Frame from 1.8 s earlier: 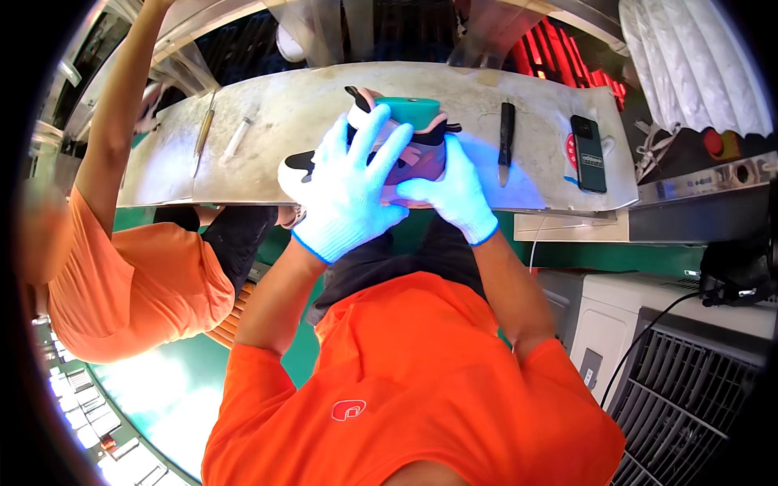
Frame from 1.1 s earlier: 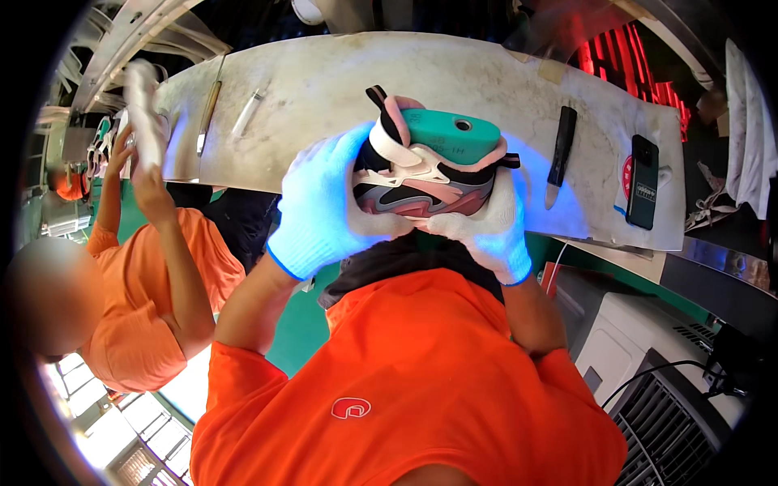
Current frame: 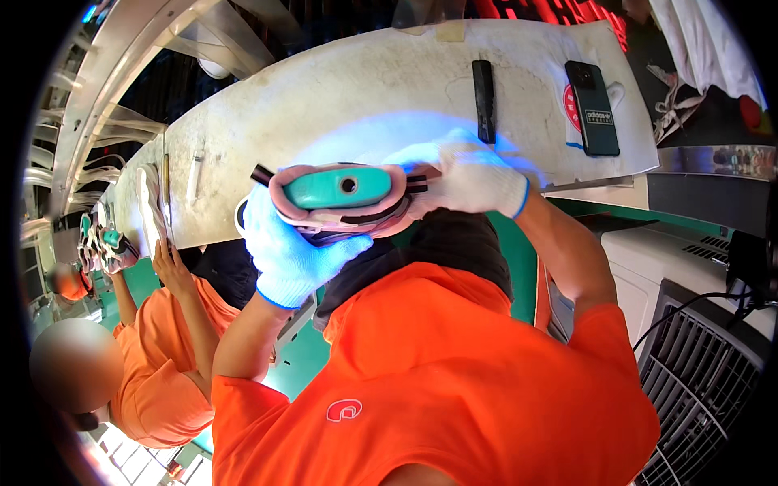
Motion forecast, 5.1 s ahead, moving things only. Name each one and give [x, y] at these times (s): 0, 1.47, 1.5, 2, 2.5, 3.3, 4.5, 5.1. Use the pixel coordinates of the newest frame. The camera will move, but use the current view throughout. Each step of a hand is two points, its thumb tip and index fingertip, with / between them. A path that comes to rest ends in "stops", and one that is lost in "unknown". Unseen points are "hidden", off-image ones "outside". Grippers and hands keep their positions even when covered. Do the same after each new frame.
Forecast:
assembled sneaker on green last: [334, 207] [323, 244] [323, 247] [329, 247] [346, 157] [357, 115] [377, 120] hidden
black-handled knife: [485, 104] [485, 104] [485, 104] [485, 104] [485, 104] [442, 143] hidden [500, 152]
left hand: [356, 232]/[296, 173] [284, 277]/[236, 204] [286, 278]/[237, 206] [284, 263]/[257, 227] [271, 155]/[278, 151] [343, 170]/[309, 98] [314, 200]/[228, 176] [273, 123]/[256, 107]
right hand: [421, 210]/[390, 175] [402, 226]/[379, 175] [405, 231]/[380, 179] [406, 217]/[381, 167] [402, 118]/[421, 70] [424, 150]/[430, 137] [502, 183]/[455, 108] unknown

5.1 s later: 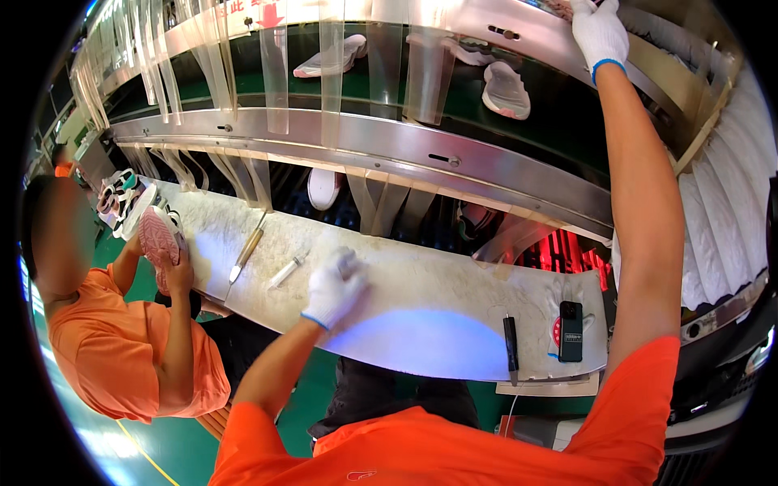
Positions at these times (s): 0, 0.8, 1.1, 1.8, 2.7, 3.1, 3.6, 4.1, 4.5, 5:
sneaker upper on green last: [323, 187] [345, 208] [353, 216] [384, 354] [451, 352] [455, 366] [455, 380] [454, 377] [462, 377] [476, 372]
white and pink shoe sole: [331, 57] [324, 52] [353, 50] [449, 342] [460, 409] [462, 413] [457, 429] [461, 426] stops
left hand: [362, 276]/[352, 256] [325, 186]/[298, 179] [343, 186]/[349, 188] [364, 380]/[386, 372] [447, 369]/[428, 343] [438, 403]/[447, 397] [455, 434]/[434, 427] [460, 432]/[437, 430] [446, 438]/[422, 407] [447, 420]/[448, 394]
right hand: outside [298, 84]/[305, 67] [331, 67]/[336, 69] [445, 405]/[448, 392] [470, 399]/[475, 371] [473, 409]/[481, 386] [449, 433]/[466, 420] [449, 428]/[471, 422] [441, 430]/[485, 393] [434, 430]/[474, 387]

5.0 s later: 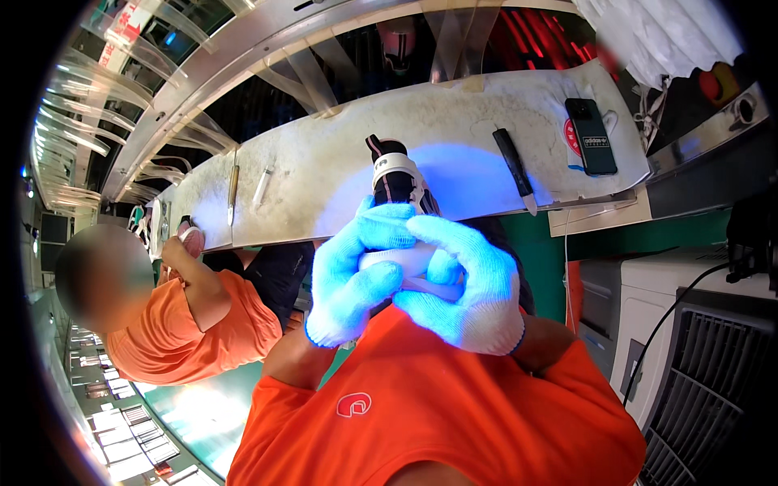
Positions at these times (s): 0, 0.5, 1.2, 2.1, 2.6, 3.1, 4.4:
sneaker upper on green last: [397, 194] [403, 187] [391, 187] [382, 190] [373, 186] [376, 178] [352, 197]
white and pink shoe sole: [419, 284] [406, 272] [363, 258] [356, 251] [355, 234] [356, 227] [334, 244]
left hand: [390, 275]/[406, 239] [398, 307]/[396, 236] [362, 276]/[346, 235] [357, 268]/[337, 229] [348, 237]/[321, 202] [346, 240]/[318, 205] [310, 259]/[290, 229]
right hand: [396, 292]/[413, 219] [394, 282]/[409, 204] [346, 280]/[357, 207] [360, 272]/[374, 214] [372, 258]/[398, 222] [368, 250]/[391, 217] [351, 262]/[367, 231]

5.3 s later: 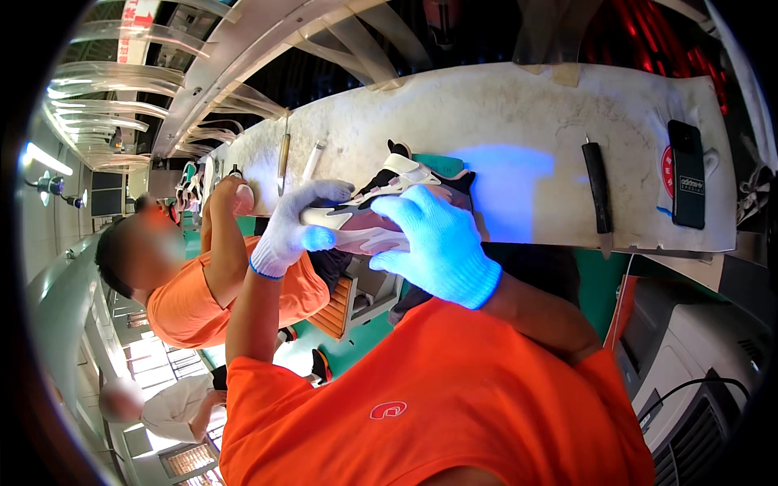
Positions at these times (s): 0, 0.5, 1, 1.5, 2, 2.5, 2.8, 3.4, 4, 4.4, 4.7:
sneaker upper on green last: [395, 192] [396, 192] [431, 195] [425, 188] [402, 186] [410, 187] [414, 185] [449, 199] [489, 177] [509, 248] [473, 265]
white and pink shoe sole: [367, 239] [368, 235] [407, 244] [405, 235] [388, 234] [407, 237] [399, 240] [427, 224] [528, 191] [525, 307] [465, 333]
left hand: [332, 239]/[345, 192] [359, 265]/[350, 184] [379, 266]/[371, 191] [364, 265]/[364, 189] [346, 229]/[356, 162] [392, 242]/[369, 178] [406, 234]/[361, 183] [410, 200]/[440, 183] [513, 284]/[491, 231] [491, 291]/[493, 279] [481, 330]/[452, 288]
right hand: [378, 261]/[380, 209] [397, 256]/[401, 221] [430, 273]/[460, 248] [427, 255]/[454, 225] [409, 251]/[434, 186] [403, 246]/[423, 187] [403, 245]/[423, 185] [485, 254]/[510, 171] [528, 252]/[528, 212] [507, 374]/[541, 262] [433, 364]/[443, 295]

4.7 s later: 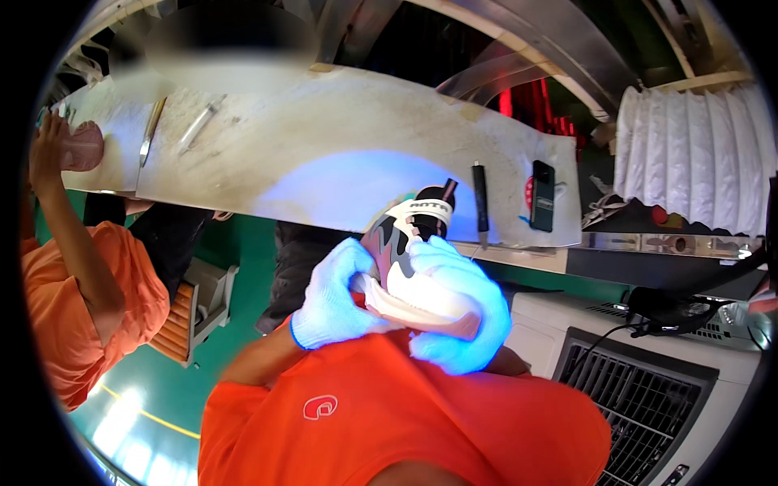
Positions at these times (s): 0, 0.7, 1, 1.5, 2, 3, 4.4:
sneaker upper on green last: [413, 249] [377, 249] [408, 253] [429, 258] [409, 243] [419, 202] [384, 164]
white and pink shoe sole: [413, 312] [376, 340] [444, 362] [454, 350] [438, 342] [464, 285] [391, 211]
left hand: [401, 315]/[370, 278] [351, 373]/[359, 350] [394, 357]/[422, 351] [443, 354]/[442, 333] [422, 350]/[438, 321] [440, 286]/[447, 257] [352, 221]/[345, 177]
right hand: [407, 345]/[427, 269] [338, 372]/[357, 287] [397, 379]/[398, 325] [447, 362]/[435, 338] [421, 362]/[433, 332] [459, 314]/[494, 262] [420, 216]/[427, 175]

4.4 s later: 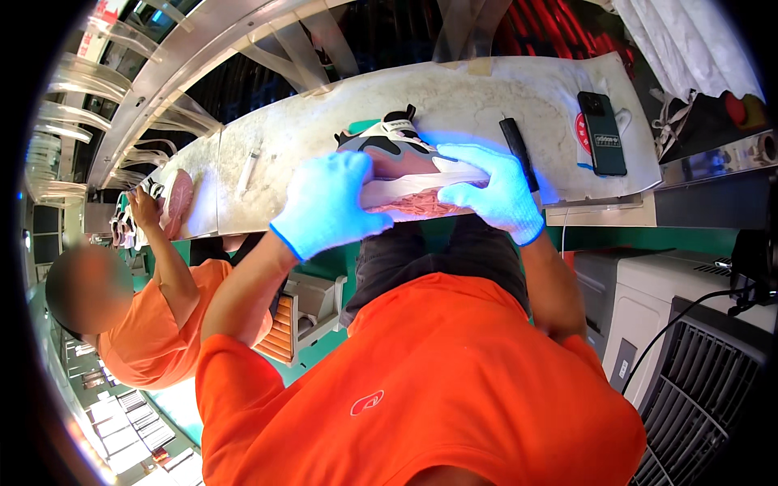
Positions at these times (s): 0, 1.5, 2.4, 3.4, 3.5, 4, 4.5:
sneaker upper on green last: [391, 154] [390, 156] [399, 133] [421, 184] [425, 178] [443, 167] [376, 97]
white and pink shoe sole: [413, 197] [398, 198] [444, 144] [482, 193] [486, 188] [498, 174] [423, 129]
left hand: [381, 215]/[361, 177] [336, 157]/[339, 122] [385, 184]/[356, 117] [405, 230]/[401, 135] [405, 227]/[403, 130] [416, 220]/[416, 129] [430, 157]/[382, 128]
right hand: [442, 194]/[441, 151] [437, 155]/[458, 119] [476, 126]/[462, 75] [484, 298]/[508, 103] [468, 304]/[510, 104] [476, 220]/[481, 91] [395, 120]/[430, 73]

